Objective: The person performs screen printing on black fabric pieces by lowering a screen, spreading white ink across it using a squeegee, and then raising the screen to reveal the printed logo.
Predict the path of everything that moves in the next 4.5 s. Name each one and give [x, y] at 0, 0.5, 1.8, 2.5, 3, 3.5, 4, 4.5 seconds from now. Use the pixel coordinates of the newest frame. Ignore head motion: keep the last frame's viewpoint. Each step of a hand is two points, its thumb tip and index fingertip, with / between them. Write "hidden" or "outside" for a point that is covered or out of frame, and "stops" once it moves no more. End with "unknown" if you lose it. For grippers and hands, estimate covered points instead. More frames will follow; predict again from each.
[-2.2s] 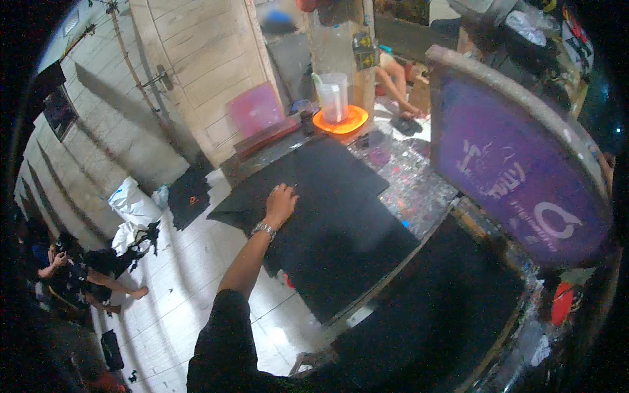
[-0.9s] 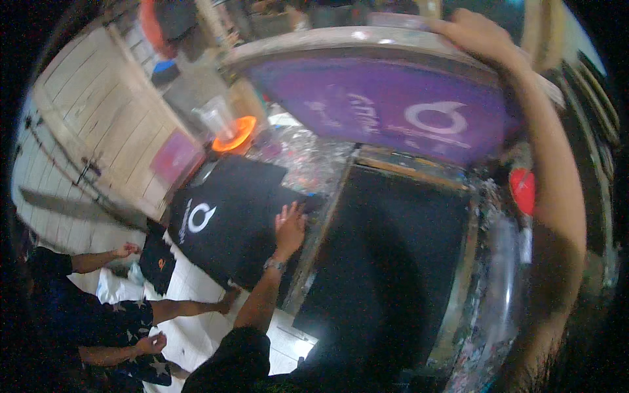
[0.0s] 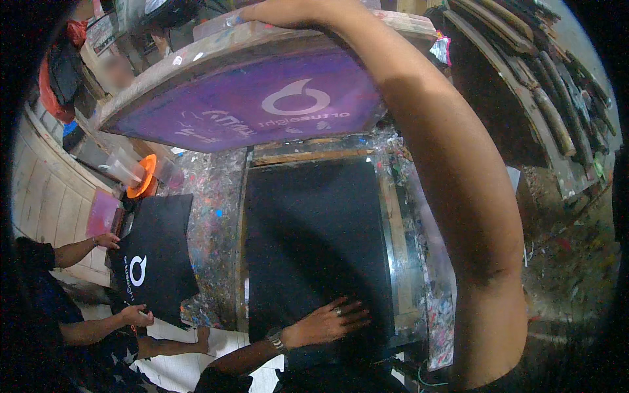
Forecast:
purple printing screen with wooden frame: [260, 93] hidden [265, 102] [270, 104] [257, 106] [296, 210] [274, 174] [280, 184]
wooden squeegee: [236, 20] hidden [256, 25] [257, 28] [258, 30] [339, 250] [305, 181] [316, 227]
black fabric piece: [314, 255] [319, 252] [322, 304] stops
left hand: [345, 331]/[367, 317] [358, 329]/[372, 306] [239, 212]/[216, 201] [238, 221]/[215, 205] [325, 277]/[319, 246] [281, 277]/[281, 264] [260, 265]/[264, 256] [265, 279]/[269, 281]

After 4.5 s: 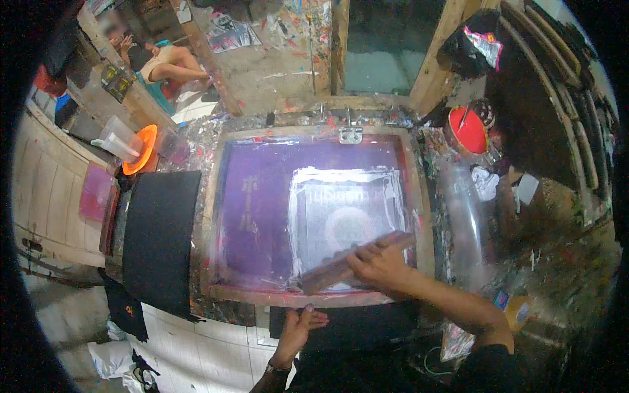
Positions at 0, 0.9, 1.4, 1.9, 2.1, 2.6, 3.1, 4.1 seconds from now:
purple printing screen with wooden frame: [314, 211] [313, 213] [323, 209] [311, 177] [320, 124] [316, 82] [351, 78] [361, 91]
wooden squeegee: [357, 262] [351, 169] [360, 282] [380, 148] [371, 45] outside outside outside
black fabric piece: [354, 324] [354, 324] [354, 324] [354, 324] [349, 242] [307, 243] [212, 236] [188, 307]
left hand: [308, 307]/[307, 305] [306, 303]/[310, 300] [303, 302]/[307, 293] [297, 217]/[276, 196] [296, 162]/[294, 146] [202, 210]/[197, 203] [187, 291]/[179, 296] [351, 150]/[282, 131]
right hand: [352, 260]/[349, 248] [342, 180]/[351, 169] [352, 290]/[360, 273] [380, 183]/[430, 141] [378, 67]/[428, 56] outside outside/[469, 1] outside

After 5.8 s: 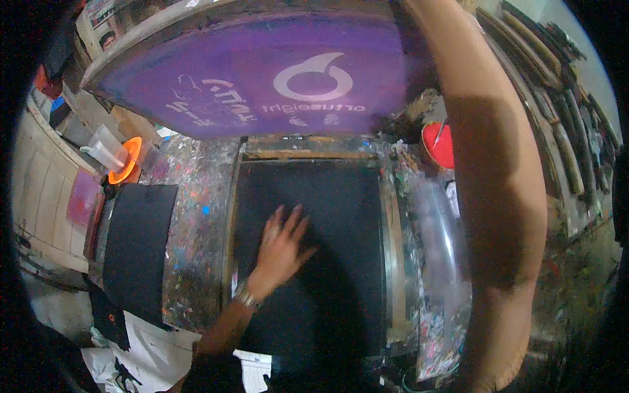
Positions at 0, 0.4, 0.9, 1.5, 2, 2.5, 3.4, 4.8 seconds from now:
purple printing screen with wooden frame: [265, 79] [277, 93] [270, 174] [270, 239] [279, 229] [286, 228] [289, 226] [283, 187]
wooden squeegee: hidden hidden hidden [329, 272] [326, 205] [326, 189] [334, 272] [329, 129]
black fabric piece: [310, 255] [318, 259] [317, 263] [323, 334] stops
left hand: [311, 248]/[308, 220] [279, 236]/[265, 203] [300, 283]/[298, 251] [280, 312]/[277, 298] [276, 315]/[279, 308] [279, 315]/[286, 316] [281, 314]/[283, 309] [256, 202]/[250, 190]

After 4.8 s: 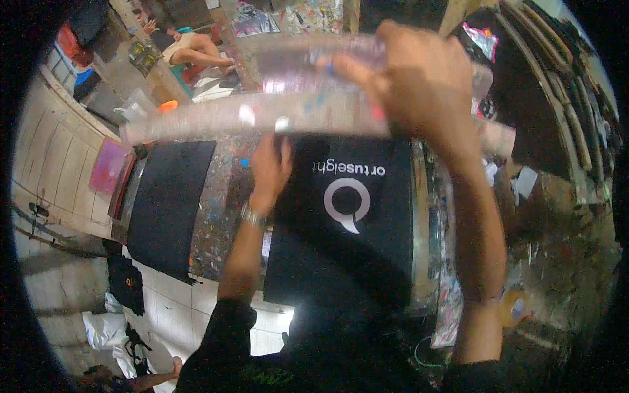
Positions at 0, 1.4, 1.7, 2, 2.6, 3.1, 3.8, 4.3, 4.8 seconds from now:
purple printing screen with wooden frame: [314, 108] [311, 41] [318, 40] [323, 45] [319, 52] [316, 58] [317, 43] [313, 49] [317, 44]
wooden squeegee: [359, 59] outside outside outside hidden hidden outside hidden hidden
black fabric piece: hidden [344, 212] [344, 212] [344, 212] [346, 215] [364, 211] [342, 212] [346, 213] [341, 215]
left hand: [283, 148]/[279, 136] [367, 62]/[302, 10] [285, 88]/[264, 55] [290, 200]/[284, 178] [350, 301]/[354, 289] [343, 234]/[348, 219] [297, 289]/[287, 280] [270, 240]/[272, 229] [271, 262]/[270, 246]
right hand: [339, 71]/[390, 57] outside outside outside unknown

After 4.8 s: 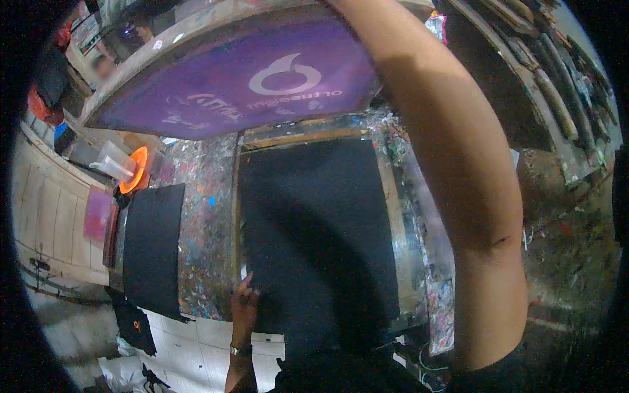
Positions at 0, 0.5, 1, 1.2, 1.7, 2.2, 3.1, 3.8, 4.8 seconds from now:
purple printing screen with wooden frame: [241, 77] [243, 84] [242, 81] [244, 81] [239, 98] [236, 116] [285, 207] [288, 211] [288, 211]
wooden squeegee: hidden hidden [215, 8] [218, 5] [269, 21] [273, 45] [316, 172] [306, 155] [316, 232]
black fabric piece: [316, 236] [315, 236] [307, 314] stops
left hand: [255, 294]/[251, 279] [350, 273]/[339, 246] [301, 257]/[291, 224] unknown
right hand: outside outside outside outside [224, 33]/[288, 19] [233, 69]/[289, 40] [308, 183]/[311, 174] [343, 161]/[345, 151] [360, 227]/[361, 218]

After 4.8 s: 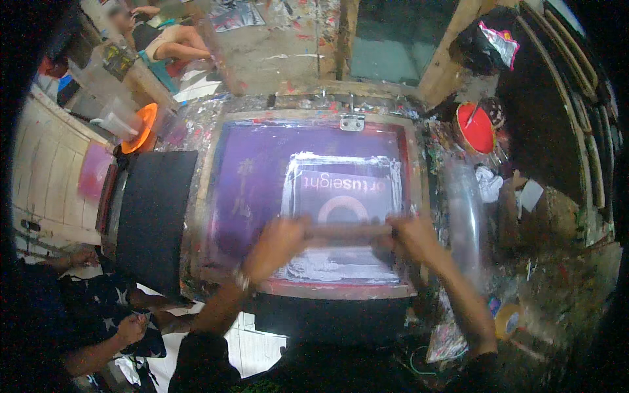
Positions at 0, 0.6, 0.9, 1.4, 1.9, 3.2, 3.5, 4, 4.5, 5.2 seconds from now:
purple printing screen with wooden frame: [310, 196] [310, 196] [308, 196] [307, 171] [302, 71] [306, 53] [296, 51] [286, 53] [296, 60] [312, 196]
wooden squeegee: [346, 234] [340, 288] [341, 281] [344, 195] hidden outside hidden hidden hidden [356, 253]
black fabric piece: [332, 316] [332, 316] [332, 316] [332, 316] [336, 238] [191, 275] [191, 275] [191, 275] [191, 275] hidden
black fabric piece: hidden hidden hidden hidden hidden [343, 253] [343, 253] [344, 247] [347, 279] [350, 321]
left hand: [312, 235]/[303, 226] [312, 297]/[298, 281] [278, 290]/[260, 274] [233, 242]/[205, 235] [290, 162]/[290, 154] [343, 84]/[287, 47] [279, 112]/[271, 85] [299, 263]/[290, 232] unknown
right hand: [389, 235]/[391, 226] [388, 292]/[390, 279] [353, 288]/[371, 275] [352, 225]/[418, 197] outside outside outside outside outside [350, 262]/[354, 247]

